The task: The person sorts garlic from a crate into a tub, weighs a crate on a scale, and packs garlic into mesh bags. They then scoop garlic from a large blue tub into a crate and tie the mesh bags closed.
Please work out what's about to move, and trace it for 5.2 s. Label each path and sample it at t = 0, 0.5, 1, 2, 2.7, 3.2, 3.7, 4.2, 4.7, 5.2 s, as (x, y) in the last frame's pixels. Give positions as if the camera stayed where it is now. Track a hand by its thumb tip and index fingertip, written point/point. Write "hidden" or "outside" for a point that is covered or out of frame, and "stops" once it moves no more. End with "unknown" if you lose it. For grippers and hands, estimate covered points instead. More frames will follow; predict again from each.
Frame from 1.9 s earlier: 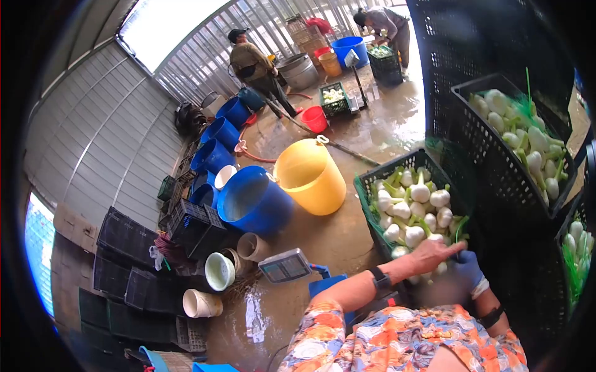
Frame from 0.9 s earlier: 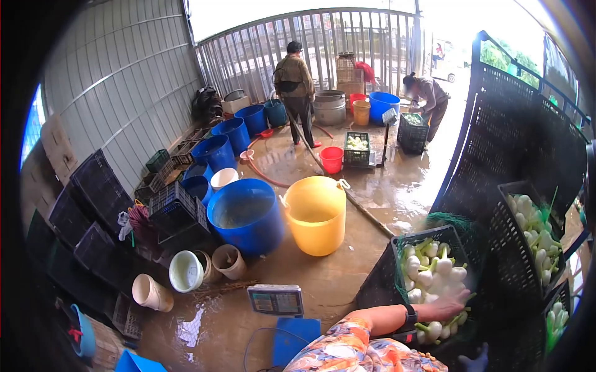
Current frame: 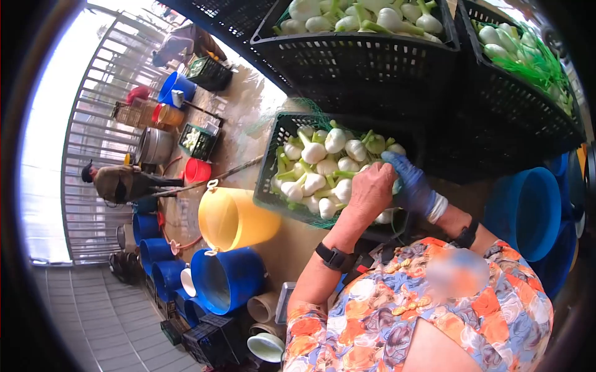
green mesh bag of garlic: (331, 172) (341, 170) (341, 175) (300, 169) (304, 173) (314, 177) (319, 172) (326, 169) (333, 163) (329, 161)
left hand: (392, 177)/(387, 177) (314, 130)/(324, 103) (318, 127)/(320, 127) (326, 186)/(327, 156) (335, 177)/(332, 175) (294, 213)/(281, 170) (320, 186)/(318, 180) (319, 176)/(319, 157) (341, 199)/(344, 141) (351, 178)/(360, 168)
right hand: (382, 192)/(387, 162) (371, 176)/(369, 168) (371, 183)/(367, 175) (346, 172)/(347, 170) (330, 174)/(319, 153) (328, 171)/(327, 172) (330, 171)/(327, 170) (332, 181)/(330, 178) (331, 184)/(334, 180) (333, 176)/(330, 167)

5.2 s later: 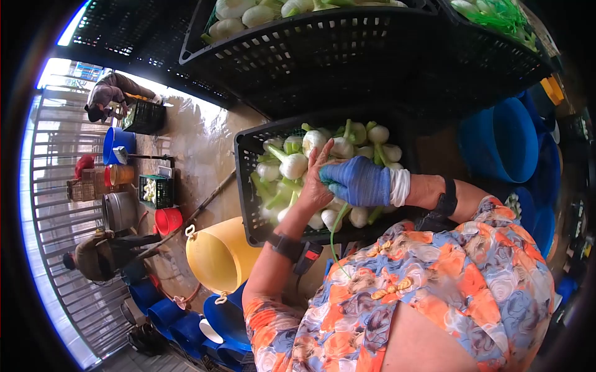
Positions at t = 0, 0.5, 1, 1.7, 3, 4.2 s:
green mesh bag of garlic: (321, 172) (332, 178) (334, 177) (335, 176) (334, 176) (334, 166)
left hand: (349, 181)/(356, 167) (344, 177)/(350, 169) (344, 178)/(349, 171) (351, 175)/(354, 152) (342, 172)/(344, 167) (353, 167)/(341, 163)
right hand: (335, 189)/(328, 180) (406, 187)/(410, 190) (395, 143)/(373, 128) (342, 176)/(335, 170) (373, 165)/(373, 159) (322, 248)/(308, 243)

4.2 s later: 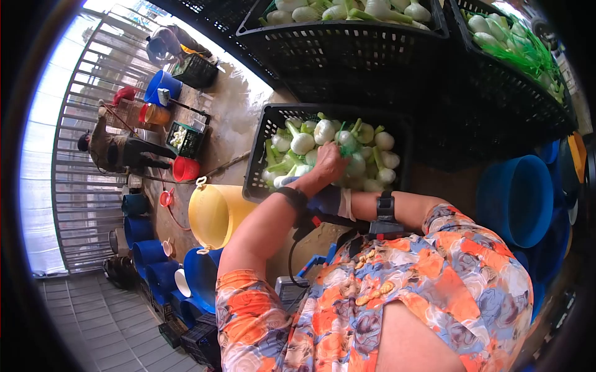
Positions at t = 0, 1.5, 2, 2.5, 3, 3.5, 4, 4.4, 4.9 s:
green mesh bag of garlic: (333, 152) (333, 152) (329, 155) (312, 162) (311, 163) (316, 161) (312, 162) (329, 163) (332, 164)
left hand: (350, 158)/(342, 152) (342, 167)/(340, 163) (347, 163)/(341, 159) (350, 166)/(348, 157) (353, 166)/(355, 157) (349, 166)/(348, 159) (350, 171)/(348, 164) (340, 171)/(343, 164) (341, 158)/(339, 155)
right hand: (298, 217)/(289, 208) (301, 211)/(302, 203) (298, 201)/(298, 192) (327, 192)/(332, 182) (289, 148)/(294, 146) (286, 141)/(298, 134) (295, 146)/(298, 148) (343, 130)/(344, 133) (368, 203)/(369, 198)

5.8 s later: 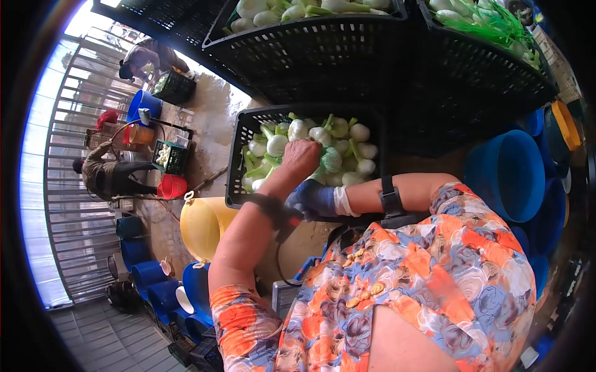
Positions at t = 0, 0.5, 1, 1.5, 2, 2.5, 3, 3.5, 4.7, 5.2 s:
green mesh bag of garlic: (315, 153) (306, 152) (294, 152) (280, 169) (294, 157) (300, 150) (303, 155) (294, 155) (284, 165) (298, 162)
left hand: (312, 154)/(315, 152) (317, 158)/(317, 158) (317, 162)/(316, 161) (320, 164)/(323, 157) (317, 160)/(318, 159) (314, 154)/(315, 155) (315, 160)/(320, 155) (312, 164)/(320, 156) (315, 178)/(317, 165) (309, 160)/(310, 153)
right hand: (287, 201)/(292, 204) (272, 206)/(272, 200) (296, 217)/(290, 211) (280, 169)/(274, 164) (305, 200)/(294, 192) (281, 199)/(275, 187) (293, 195)/(290, 183) (311, 217)/(298, 202) (257, 129)/(259, 130) (318, 141)/(318, 144)

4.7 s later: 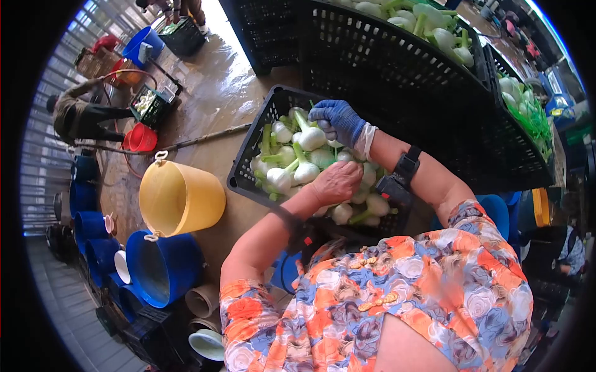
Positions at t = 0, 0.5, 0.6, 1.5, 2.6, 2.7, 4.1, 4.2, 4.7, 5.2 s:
green mesh bag of garlic: (326, 166) (348, 167) (354, 167) (354, 158) (344, 172) (345, 170) (343, 173) (343, 173) (352, 171) (350, 171)
left hand: (350, 189)/(357, 177) (350, 169)/(356, 162) (353, 168)/(356, 163) (350, 169)/(352, 169) (338, 175)/(345, 160) (337, 170)/(340, 160) (327, 164)/(317, 175) (326, 167)/(317, 175) (332, 162)/(330, 162) (337, 161)/(338, 166)
right hand: (312, 115)/(314, 116) (377, 156)/(376, 159) (374, 180)/(372, 184) (310, 198)/(307, 192) (349, 175)/(349, 154) (348, 175)/(345, 154) (347, 167)/(347, 165) stops

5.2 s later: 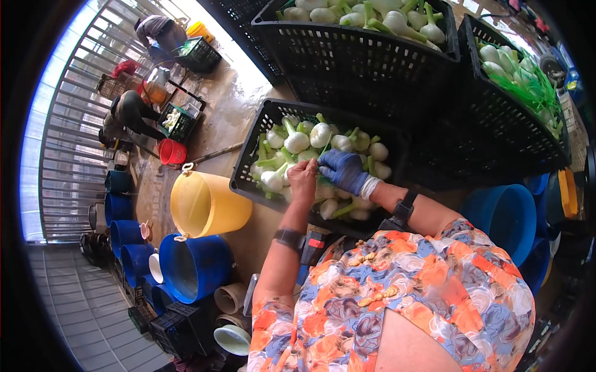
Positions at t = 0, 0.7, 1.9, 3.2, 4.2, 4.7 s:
left hand: (315, 160)/(318, 165) (316, 167)/(315, 164) (316, 161)/(311, 161) (328, 158)/(318, 146) (370, 122)/(373, 112) (480, 211)/(476, 209)
right hand: (321, 167)/(324, 164) (324, 169)/(322, 160) (327, 157)/(328, 157) (377, 168)/(383, 151) (357, 304)/(352, 305) (427, 324)/(421, 330)

